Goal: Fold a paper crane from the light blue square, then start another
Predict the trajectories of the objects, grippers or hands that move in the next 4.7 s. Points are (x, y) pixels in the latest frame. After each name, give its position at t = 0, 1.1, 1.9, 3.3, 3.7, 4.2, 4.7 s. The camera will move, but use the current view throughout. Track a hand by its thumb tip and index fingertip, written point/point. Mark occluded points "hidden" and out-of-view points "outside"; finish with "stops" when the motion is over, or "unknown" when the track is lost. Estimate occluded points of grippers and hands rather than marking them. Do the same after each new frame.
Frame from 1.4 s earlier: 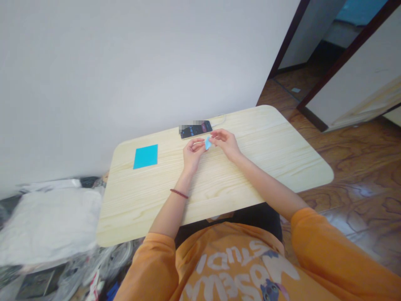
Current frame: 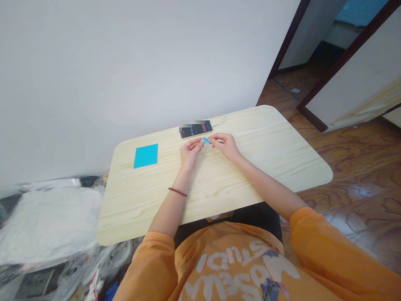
light blue paper crane: (206, 141) (206, 141) (206, 142) (208, 141) (215, 137) (208, 144) (208, 141)
left hand: (205, 142)/(201, 140) (204, 143)/(201, 141) (203, 143)/(199, 140) (200, 145)/(198, 140) (193, 141)/(189, 139) (205, 147)/(201, 139) (201, 145)/(196, 136)
right hand: (208, 140)/(207, 140) (208, 140)/(210, 139) (210, 140)/(212, 138) (214, 140)/(215, 139) (216, 137)/(222, 136) (210, 141)/(218, 142) (213, 139)/(213, 138)

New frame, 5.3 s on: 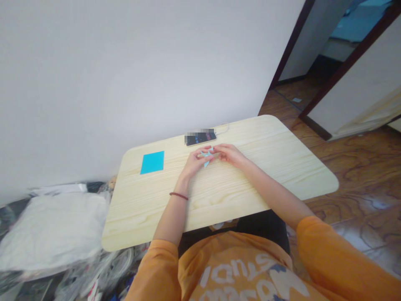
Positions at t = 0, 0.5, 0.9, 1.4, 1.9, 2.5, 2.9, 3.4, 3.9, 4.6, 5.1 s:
left hand: (213, 158)/(212, 154) (212, 158)/(213, 157) (210, 154)/(211, 153) (207, 151)/(207, 148) (207, 153)/(210, 150) (212, 157)/(214, 156) (209, 152)/(212, 158) (208, 153)/(212, 158) (209, 158)/(213, 155) (208, 149)/(212, 155) (213, 156)/(212, 159)

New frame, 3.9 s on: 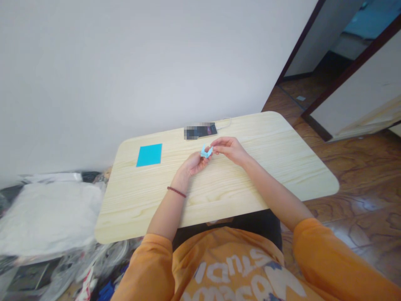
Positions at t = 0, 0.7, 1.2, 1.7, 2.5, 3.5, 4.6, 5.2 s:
left hand: (208, 153)/(213, 150) (208, 143)/(212, 150) (213, 151)/(211, 154) (214, 150)/(211, 150) (212, 146)/(211, 147) (211, 147)/(209, 148) (212, 148)/(204, 146) (212, 149)/(203, 145)

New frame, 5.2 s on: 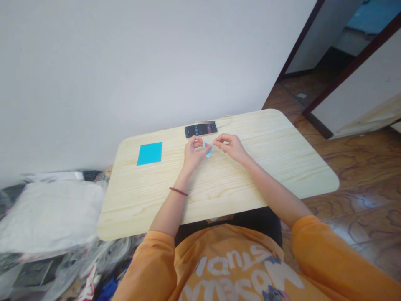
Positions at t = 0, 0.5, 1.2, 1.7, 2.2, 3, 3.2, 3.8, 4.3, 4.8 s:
light blue paper crane: (209, 150) (211, 142) (212, 144) (215, 141) (213, 143) (238, 126) (250, 129) (252, 133) stops
left hand: (212, 147)/(203, 143) (211, 146)/(201, 139) (208, 144)/(201, 140) (205, 144)/(201, 136) (205, 142)/(201, 137) (220, 138)/(217, 133) (222, 140)/(219, 134) (220, 141)/(217, 134) (173, 149)/(166, 140) (162, 153)/(156, 149)
right hand: (213, 143)/(214, 145) (216, 140)/(218, 142) (213, 143)/(217, 144) (218, 136)/(222, 138) (216, 145)/(212, 137) (241, 127)/(240, 127) (254, 130)/(252, 130) (253, 128)/(251, 123) (195, 145)/(194, 146) (190, 149)/(188, 148)

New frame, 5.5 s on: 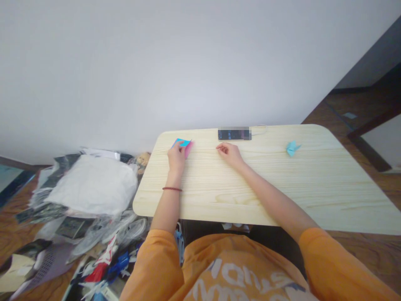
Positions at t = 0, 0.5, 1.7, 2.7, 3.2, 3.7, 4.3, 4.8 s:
bright turquoise paper sheet: (181, 145) (185, 141) (239, 141) (244, 147) (248, 153) (245, 151) (244, 156) (245, 158)
left hand: (185, 148)/(185, 142) (185, 144)/(182, 142) (229, 143)/(221, 137) (238, 157)/(236, 141) (244, 152)/(235, 155) (242, 154)/(232, 151) (237, 149)/(233, 145) (238, 151)/(236, 144)
right hand: (219, 151)/(216, 150) (219, 151)/(216, 150) (248, 151)/(241, 141) (252, 142)/(250, 145) (250, 143)/(250, 145) (245, 149)/(248, 142) (244, 152)/(244, 147) (243, 155)/(244, 149)

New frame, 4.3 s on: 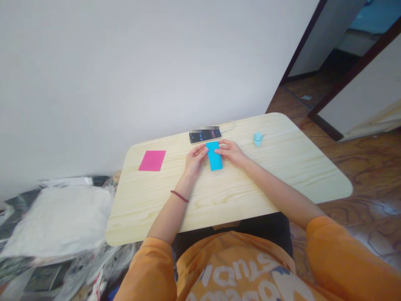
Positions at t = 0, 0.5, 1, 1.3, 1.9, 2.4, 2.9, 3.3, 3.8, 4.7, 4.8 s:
bright turquoise paper sheet: (214, 156) (215, 158) (217, 159) (217, 159) (217, 160) (217, 160) (218, 160) (221, 162) (218, 160) (221, 162) (221, 162)
right hand: (215, 152)/(216, 145) (215, 154)/(216, 147) (214, 151)/(213, 150) (215, 151)/(213, 150) (216, 151)/(213, 151) stops

